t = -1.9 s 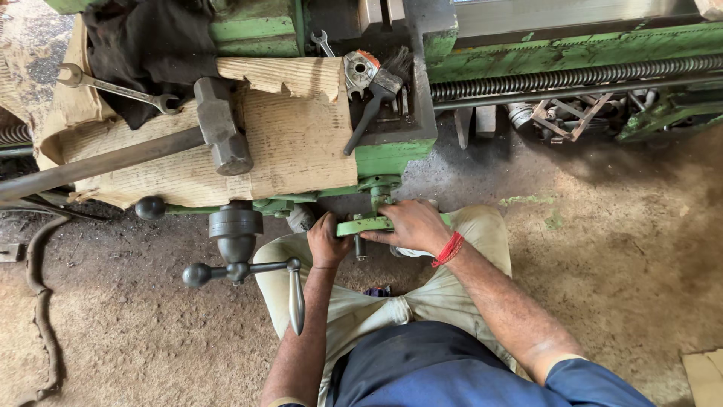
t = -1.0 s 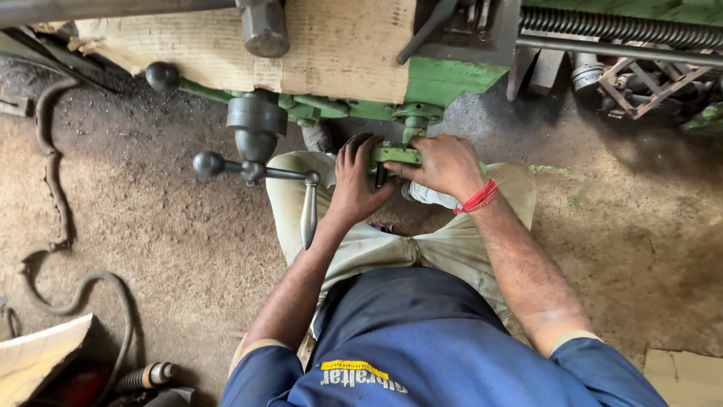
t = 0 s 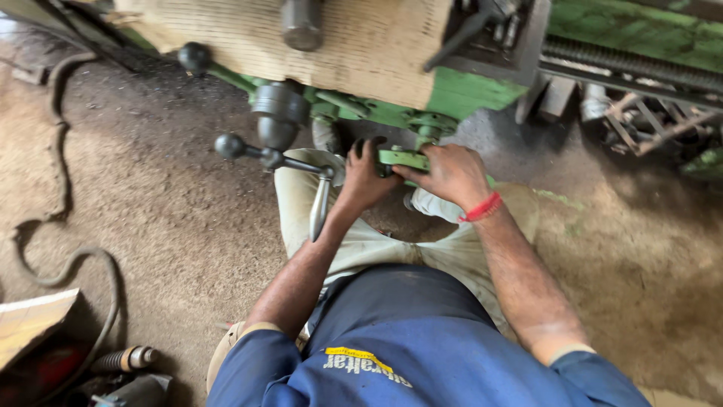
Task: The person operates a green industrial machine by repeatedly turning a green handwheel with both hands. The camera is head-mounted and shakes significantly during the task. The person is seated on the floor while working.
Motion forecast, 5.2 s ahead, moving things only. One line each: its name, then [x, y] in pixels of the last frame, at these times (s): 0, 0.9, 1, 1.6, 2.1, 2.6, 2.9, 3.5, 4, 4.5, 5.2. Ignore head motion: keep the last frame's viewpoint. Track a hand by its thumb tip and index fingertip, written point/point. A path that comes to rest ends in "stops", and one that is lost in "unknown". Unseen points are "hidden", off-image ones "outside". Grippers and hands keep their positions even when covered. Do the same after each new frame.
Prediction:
left hand: [401, 175]/[380, 134] [400, 173]/[380, 143] [401, 175]/[372, 140] [387, 180]/[361, 142] [392, 177]/[377, 146] [388, 175]/[379, 150] [386, 173]/[371, 143] [382, 176]/[368, 146] [382, 177]/[369, 145] [383, 177]/[371, 147] [381, 174]/[369, 152]
right hand: [396, 174]/[426, 161] [394, 165]/[417, 161] [393, 167]/[422, 172] [413, 185]/[429, 163] [420, 183]/[438, 175] [417, 181]/[438, 173] [414, 180]/[435, 167] [408, 178]/[426, 166] [406, 178]/[425, 169] [406, 179]/[424, 167] [401, 181]/[424, 171]

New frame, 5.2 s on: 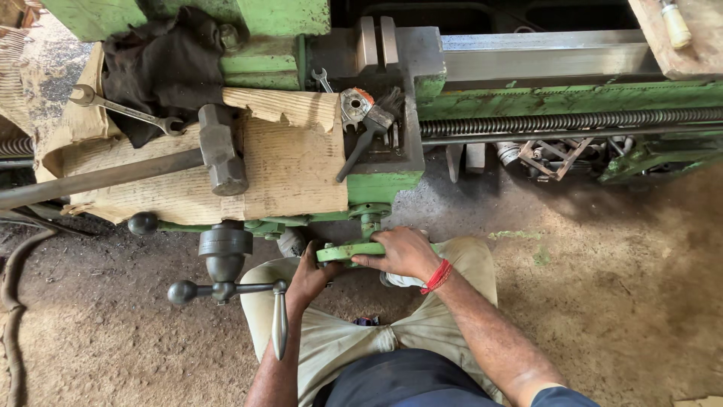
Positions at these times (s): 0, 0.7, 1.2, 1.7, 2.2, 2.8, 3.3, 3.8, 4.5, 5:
right hand: [356, 264]/[377, 247] [357, 265]/[382, 250] [354, 268]/[382, 256] [351, 269]/[380, 256] [349, 270]/[377, 256] [348, 268]/[378, 256] [344, 268]/[378, 255] stops

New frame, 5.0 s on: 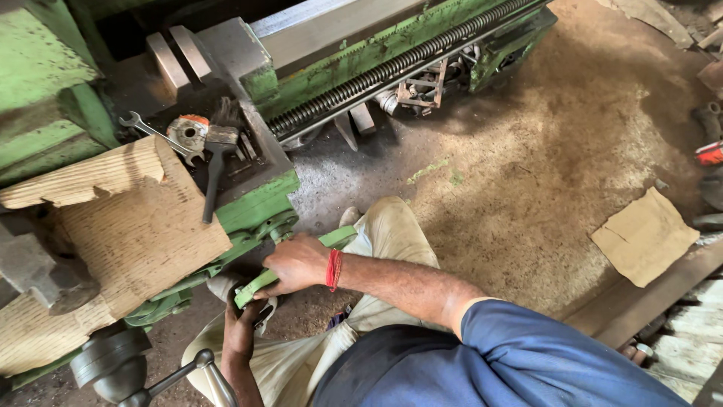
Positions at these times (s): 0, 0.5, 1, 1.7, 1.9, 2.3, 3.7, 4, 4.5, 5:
green handwheel: [290, 262] [288, 263] [289, 263] [280, 271] [279, 270] [279, 265] [265, 272] [264, 276] [278, 266] [280, 269]
left hand: [256, 300]/[245, 281] [254, 302]/[243, 280] [263, 295]/[246, 278] [258, 301]/[247, 279] [258, 299]/[247, 278] [257, 296]/[240, 276] [247, 304]/[213, 286] [257, 299]/[225, 278] [265, 282]/[247, 276] [261, 278]/[245, 280]
right hand: [259, 303]/[291, 273] [256, 301]/[286, 271] [250, 301]/[276, 271] [242, 308]/[265, 277] [242, 307]/[266, 278] [235, 311]/[262, 279] [263, 291]/[283, 270] [257, 293]/[276, 269] [269, 287]/[291, 261] [267, 292]/[292, 265]

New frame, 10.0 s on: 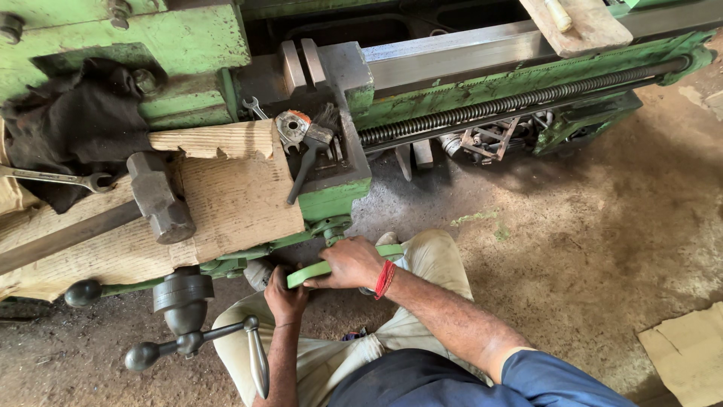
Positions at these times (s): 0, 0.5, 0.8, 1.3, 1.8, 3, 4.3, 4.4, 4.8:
left hand: [302, 269]/[290, 275] [301, 269]/[289, 274] [302, 271]/[290, 275] [302, 271]/[289, 274] [299, 271]/[284, 272] [299, 274]/[284, 271] [296, 271]/[282, 269] [296, 272]/[276, 267] [296, 271]/[282, 270]
right hand: [308, 290]/[337, 268] [306, 290]/[333, 268] [306, 290]/[333, 269] [304, 290]/[333, 269] [302, 291]/[331, 271] [299, 291]/[327, 271] [296, 291]/[321, 272] stops

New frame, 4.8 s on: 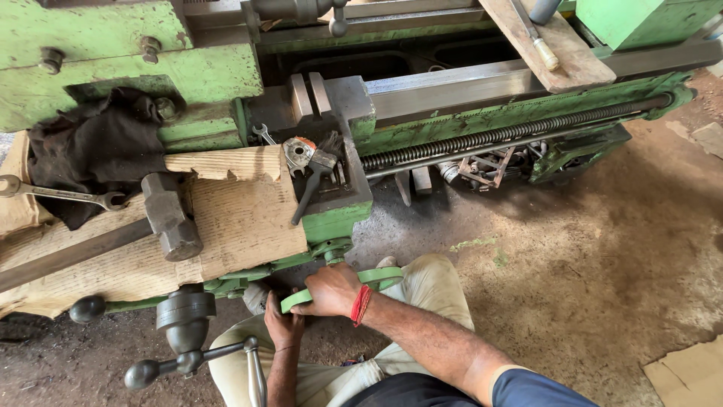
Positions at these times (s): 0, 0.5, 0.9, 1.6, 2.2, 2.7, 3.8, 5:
right hand: [295, 313]/[321, 295] [295, 314]/[320, 295] [294, 314]/[320, 295] [296, 312]/[308, 279] [321, 309]/[328, 274] [343, 298]/[352, 271] [339, 299]/[351, 273] [333, 299]/[346, 272]

